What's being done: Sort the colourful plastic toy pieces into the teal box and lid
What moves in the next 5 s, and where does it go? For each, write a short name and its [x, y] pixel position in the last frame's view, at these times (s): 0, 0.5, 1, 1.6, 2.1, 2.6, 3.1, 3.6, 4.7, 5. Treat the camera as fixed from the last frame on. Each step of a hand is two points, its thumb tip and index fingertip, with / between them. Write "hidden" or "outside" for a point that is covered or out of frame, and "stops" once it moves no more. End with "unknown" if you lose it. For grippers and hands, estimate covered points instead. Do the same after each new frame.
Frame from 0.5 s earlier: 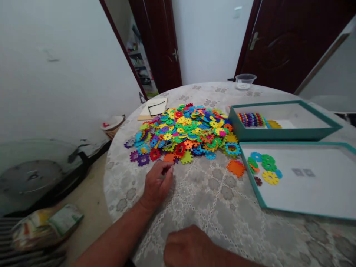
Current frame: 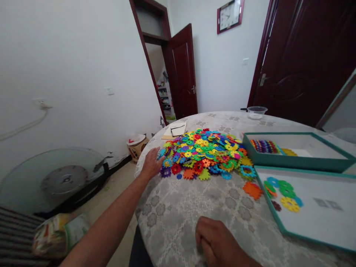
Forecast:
stack of red and blue toy pieces: hidden hidden hidden hidden hidden hidden [216, 189] [212, 197] [202, 177] [207, 186]
dark purple square window piece: [166, 171] [166, 171] [181, 196] [201, 219] stops
orange square toy piece: [189, 174] [189, 174] [199, 188] hidden hidden [229, 208] hidden hidden [219, 201] [219, 201]
left hand: [162, 157]/[160, 149] [166, 157]/[165, 151] [182, 175]/[179, 166] [215, 190]/[214, 181] [205, 184]/[206, 179] [211, 190]/[208, 179] [208, 191]/[208, 177] [212, 193]/[214, 193] [200, 179]/[200, 178] [203, 185]/[205, 181]
right hand: [207, 249]/[200, 249] [210, 220]/[207, 224] [205, 212]/[202, 194] [222, 192]/[221, 183] [228, 182]/[224, 182] [231, 180]/[229, 183] [221, 188]/[219, 187] [218, 190]/[215, 188] [223, 186]/[221, 182] [219, 192]/[213, 181]

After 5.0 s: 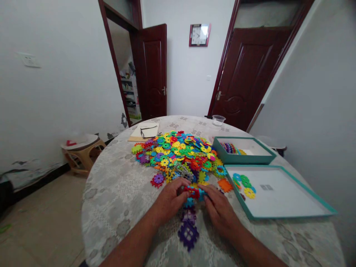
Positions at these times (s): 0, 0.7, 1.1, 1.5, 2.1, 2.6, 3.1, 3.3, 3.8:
stack of red and blue toy pieces: [192, 193] [189, 187] [183, 182] [191, 191] [187, 184] [181, 177] [180, 177] [181, 176] [187, 186]
dark purple square window piece: [189, 234] [189, 234] [189, 234] [189, 234] [189, 234] [189, 234] [185, 224] [187, 216] [204, 193]
yellow square window piece: hidden hidden [198, 189] [202, 191] [202, 192] [206, 190] stops
left hand: [189, 194]/[190, 188] [185, 190]/[186, 188] [182, 184]/[183, 182] [189, 193]/[190, 188] [187, 187]/[188, 181] [181, 179]/[180, 172] [180, 179]/[180, 173] [180, 179]/[180, 172] [187, 189]/[188, 182]
right hand: [205, 197]/[198, 187] [203, 198]/[194, 188] [201, 195]/[197, 193] [206, 193]/[200, 184] [207, 197]/[200, 186] [196, 220]/[190, 215] [194, 240]/[183, 229] [198, 225]/[192, 225] [211, 190]/[207, 199]

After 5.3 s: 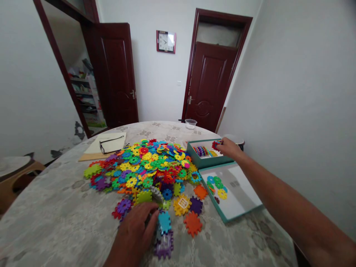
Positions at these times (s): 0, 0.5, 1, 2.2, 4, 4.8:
stack of red and blue toy pieces: [217, 145] [211, 149] hidden hidden hidden hidden
stack of blue and purple toy pieces: hidden hidden hidden [164, 226] [148, 201] [169, 221]
left hand: [158, 213]/[159, 209] [154, 214]/[155, 208] [147, 226]/[157, 211] [165, 239]/[165, 218] [148, 203]/[146, 192] [163, 232]/[169, 208]
right hand: [217, 148]/[219, 147] [207, 142]/[209, 139] unknown

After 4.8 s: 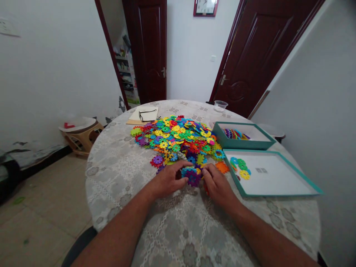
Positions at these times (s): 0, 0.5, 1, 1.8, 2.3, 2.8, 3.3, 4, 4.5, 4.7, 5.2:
stack of blue and purple toy pieces: [191, 176] [193, 179] [198, 185] [199, 177] [212, 173] [253, 125] [245, 133] [244, 135] stops
stack of grey and lime toy pieces: hidden hidden hidden hidden hidden hidden hidden [182, 169] [189, 167] [192, 169] [192, 171]
left hand: [186, 181]/[193, 167] [187, 184]/[194, 176] [183, 181]/[184, 174] [187, 173]/[189, 174] [182, 167]/[181, 169] [174, 160]/[174, 162] [170, 159]/[171, 160] [174, 172]/[170, 162] [180, 177]/[178, 173] [180, 179]/[180, 172] [178, 177]/[189, 166]
right hand: [204, 170]/[203, 175] [194, 186]/[194, 179] [201, 189]/[198, 186] [201, 185]/[196, 176] [210, 180]/[208, 175] [253, 129]/[255, 126] [251, 130]/[248, 128] [190, 176]/[187, 171] [202, 172]/[203, 176] [206, 169]/[206, 175] [206, 167]/[208, 175]

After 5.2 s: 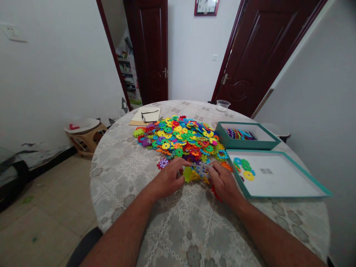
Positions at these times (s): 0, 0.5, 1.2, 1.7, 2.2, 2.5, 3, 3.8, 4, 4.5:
stack of grey and lime toy pieces: [195, 171] [193, 170] [197, 166] [199, 165] [196, 175] [199, 177] [196, 178] [198, 176] [199, 179] [195, 181]
left hand: [181, 177]/[192, 167] [180, 167]/[185, 162] [187, 170]/[192, 161] [185, 171]/[190, 164] [193, 177]/[195, 175] [190, 181]/[199, 173] [167, 164]/[165, 156] [186, 169]/[186, 159] [192, 173]/[193, 165] [192, 168]/[191, 176]
right hand: [210, 168]/[212, 176] [205, 172]/[204, 179] [209, 167]/[207, 167] [209, 168]/[208, 169] [204, 179]/[200, 175] [202, 177]/[201, 173] [203, 175]/[199, 169] [203, 178]/[198, 172] [204, 180]/[198, 173] [200, 182]/[195, 169]

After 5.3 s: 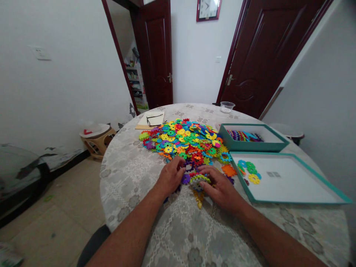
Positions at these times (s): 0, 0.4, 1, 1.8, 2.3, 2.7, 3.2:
stack of grey and lime toy pieces: [199, 180] [199, 180] [229, 152] [225, 125] hidden hidden hidden
left hand: [184, 169]/[186, 164] [192, 172]/[196, 173] [191, 168]/[190, 175] [189, 169]/[190, 175] [185, 167]/[187, 171] [185, 167]/[187, 171] [190, 173]/[191, 164]
right hand: [202, 183]/[199, 175] [202, 184]/[198, 173] [228, 155]/[229, 149] [226, 122]/[229, 121] [221, 136]/[218, 135] [197, 167]/[196, 155] [205, 169]/[202, 163]

